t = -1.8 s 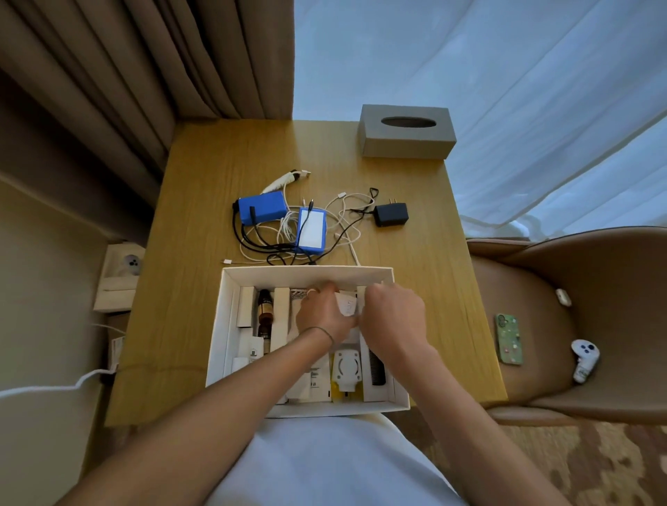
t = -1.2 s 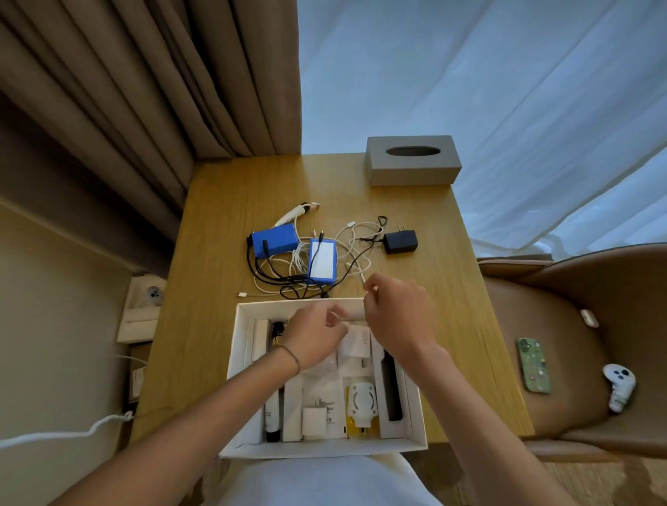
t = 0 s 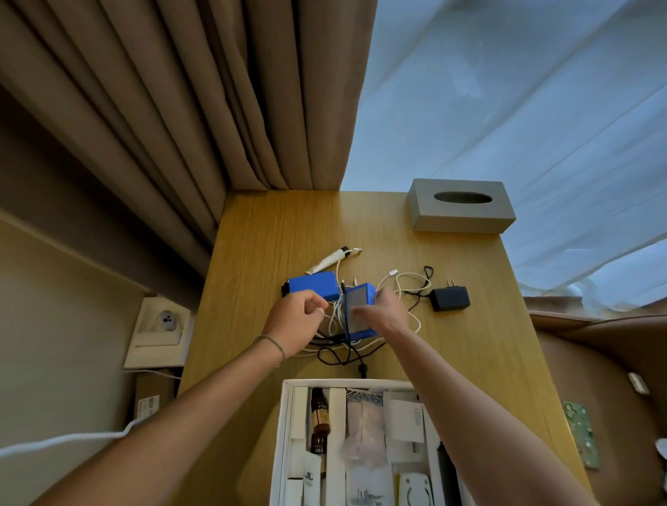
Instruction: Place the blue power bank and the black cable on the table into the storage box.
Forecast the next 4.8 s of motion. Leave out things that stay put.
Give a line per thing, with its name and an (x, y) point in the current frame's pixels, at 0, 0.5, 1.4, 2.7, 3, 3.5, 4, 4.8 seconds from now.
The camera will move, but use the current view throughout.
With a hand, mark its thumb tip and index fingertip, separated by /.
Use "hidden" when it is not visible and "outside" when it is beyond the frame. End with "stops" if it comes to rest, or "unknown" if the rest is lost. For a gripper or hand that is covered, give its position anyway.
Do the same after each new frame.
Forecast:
blue power bank with white label and black cable: (360, 311) (397, 285) (418, 468) (393, 483) (388, 472) (387, 457) (385, 461) (379, 459)
left hand: (320, 307)/(327, 306) (385, 310)/(382, 291) (392, 386)/(365, 407) (358, 423)/(359, 432) (327, 413)/(332, 414) (376, 445)/(388, 443) (373, 454)/(395, 422) (312, 308)/(310, 277)
right hand: (351, 309)/(371, 301) (393, 279)/(407, 261) (422, 474)/(415, 444) (381, 409)/(373, 402) (379, 406)/(371, 405) (415, 423)/(413, 426) (404, 402)/(401, 415) (352, 321)/(342, 316)

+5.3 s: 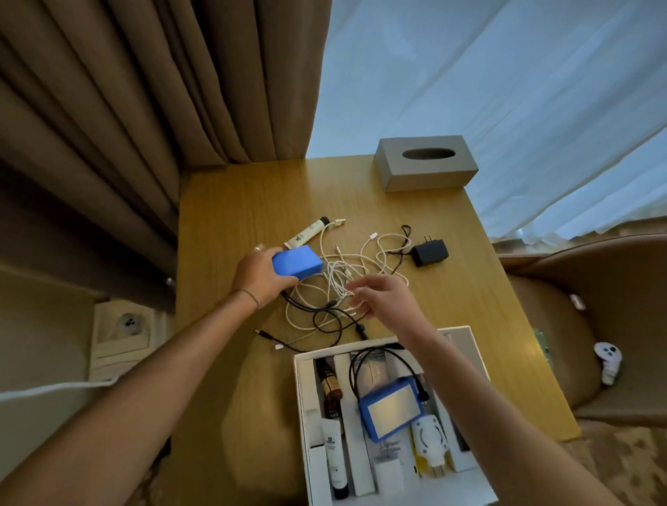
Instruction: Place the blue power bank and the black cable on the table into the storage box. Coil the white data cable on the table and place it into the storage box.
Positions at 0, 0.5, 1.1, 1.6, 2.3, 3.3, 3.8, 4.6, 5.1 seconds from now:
plain blue power bank with black cable: (297, 263) (308, 243) (334, 369) (350, 421) (345, 403) (328, 410) stops
thick white data cable: (349, 273) (349, 273) (349, 273) (349, 273) (349, 273) (349, 273) (393, 273) (315, 258) (355, 272)
left hand: (299, 278)/(283, 251) (319, 267)/(283, 227) (350, 358)/(332, 310) (365, 406)/(355, 383) (360, 406)/(335, 370) (372, 296)/(376, 297) (427, 289)/(432, 281) (324, 210)/(330, 157) (412, 309)/(423, 353)
right hand: (358, 292)/(347, 288) (318, 269)/(299, 272) (419, 419)/(398, 397) (409, 402)/(406, 413) (392, 382)/(375, 381) (409, 312)/(414, 314) (416, 287)/(424, 300) (361, 318)/(344, 315) (408, 278)/(411, 293)

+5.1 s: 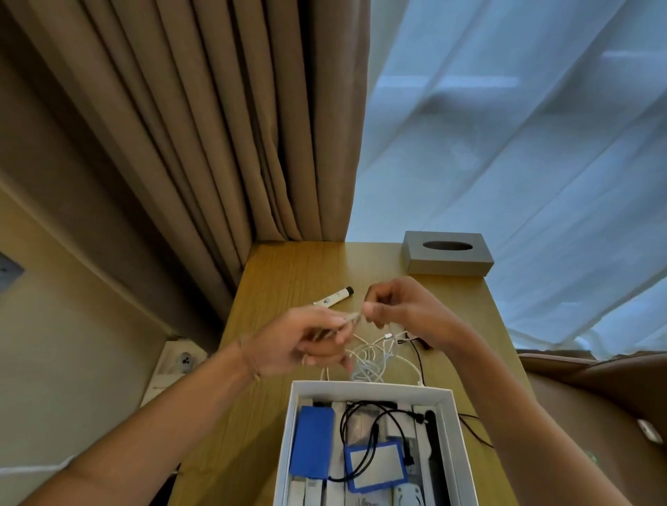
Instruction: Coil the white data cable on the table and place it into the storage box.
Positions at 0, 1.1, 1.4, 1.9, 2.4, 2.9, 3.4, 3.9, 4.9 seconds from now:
thick white data cable: (352, 321) (309, 289) (329, 323) (343, 336) (331, 373) (321, 326) (337, 340) (343, 391) (394, 492)
left hand: (349, 319)/(347, 344) (298, 246)/(308, 266) (335, 324)/(331, 340) (330, 330)/(320, 357) (341, 347)/(330, 381) (307, 291)/(332, 292) (335, 330)/(351, 349) (346, 360)/(329, 381) (386, 469)/(383, 475)
right hand: (357, 305)/(365, 321) (323, 350)/(321, 363) (341, 360)/(334, 358) (379, 320)/(381, 334) (368, 311)/(356, 303) (361, 322)/(358, 320) (351, 323)/(344, 330) (359, 361)/(349, 352) (402, 465)/(380, 457)

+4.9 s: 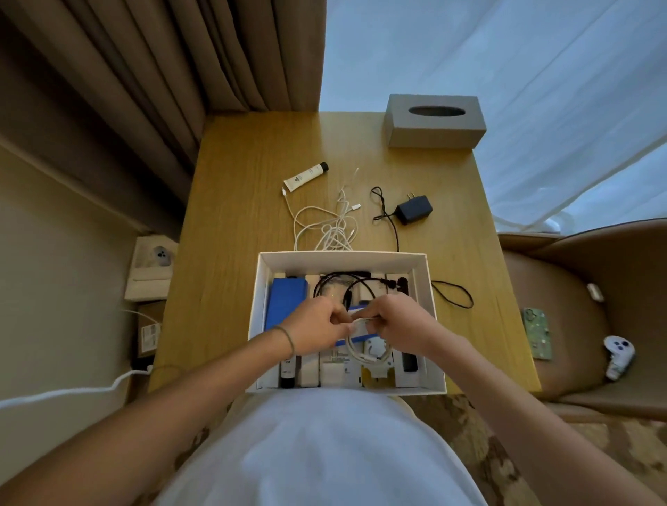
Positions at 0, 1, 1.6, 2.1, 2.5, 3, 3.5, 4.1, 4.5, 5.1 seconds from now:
thick white data cable: (364, 342) (365, 368) (368, 355) stops
long white data cable: (337, 230) (337, 230) (337, 230) (339, 233) (340, 212) (342, 168) (256, 95) (315, 186) (298, 138) (262, 152)
left hand: (357, 325)/(354, 330) (341, 347)/(341, 345) (323, 261)/(329, 267) (332, 225)/(336, 231) (345, 221)/(358, 193) (351, 120)/(349, 151) (238, 47)/(256, 43) (334, 191)/(300, 228) (285, 163)/(302, 176) (272, 132)/(289, 176)
right hand: (373, 322)/(352, 317) (367, 337)/(369, 339) (363, 270)/(357, 272) (352, 250)/(354, 252) (343, 197)/(345, 210) (370, 75)/(359, 95) (303, 148)/(293, 174) (340, 101)/(352, 135) (284, 147)/(303, 178) (321, 125)/(316, 154)

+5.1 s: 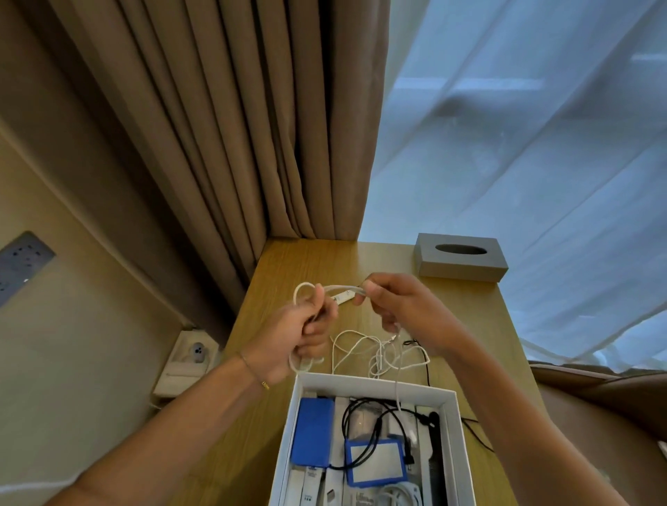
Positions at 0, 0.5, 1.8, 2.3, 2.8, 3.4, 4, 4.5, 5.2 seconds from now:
long white data cable: (318, 303) (304, 331) (325, 320) (317, 316) (341, 357) (297, 314) (335, 334) (312, 336) (331, 392)
left hand: (327, 289)/(336, 322) (292, 254)/(306, 283) (343, 298)/(335, 336) (300, 272)/(342, 296) (338, 323)/(346, 370) (286, 267)/(303, 307) (334, 299)/(338, 347) (313, 312)/(339, 335) (325, 334)/(343, 396)
right hand: (364, 285)/(358, 304) (317, 366)/(321, 394) (361, 341)/(362, 367) (343, 340)/(343, 366) (363, 315)/(368, 338) (322, 368)/(321, 393) (310, 393)/(317, 419) (353, 345)/(349, 362) (331, 384)/(334, 382)

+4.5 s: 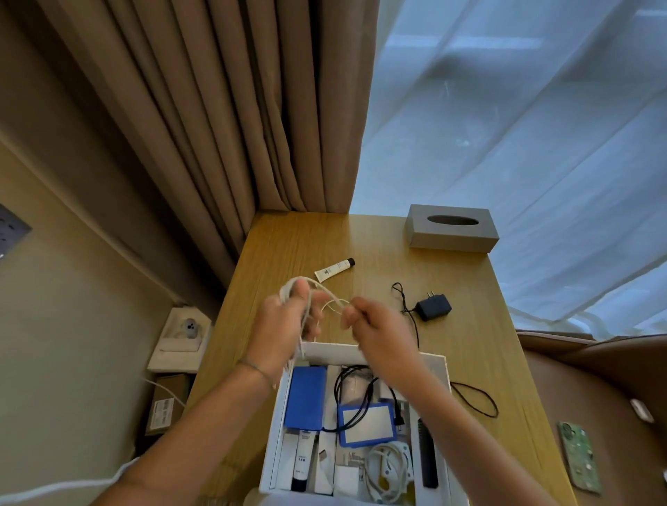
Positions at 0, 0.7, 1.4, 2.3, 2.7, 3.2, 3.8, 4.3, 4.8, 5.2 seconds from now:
long white data cable: (302, 303) (322, 357) (332, 451) (364, 457) stops
thin white data cable: (335, 305) (335, 305) (335, 305) (335, 305) (335, 305) (365, 312) (370, 284) (305, 258) (359, 276) (329, 293)
left hand: (303, 279)/(330, 301) (315, 301)/(334, 361) (378, 406)/(358, 423) (391, 420)/(395, 418) (359, 323)/(365, 326) (376, 337)/(366, 338) (372, 276)/(361, 292) (279, 203)/(299, 222) (369, 274)/(380, 288) (305, 259)/(335, 264)
right hand: (345, 311)/(340, 328) (323, 350)/(325, 347) (397, 393)/(387, 389) (406, 404)/(393, 401) (404, 324)/(394, 323) (404, 318)/(395, 315) (351, 319)/(366, 255) (331, 301)/(333, 322) (381, 256)/(385, 281) (345, 318)/(343, 346)

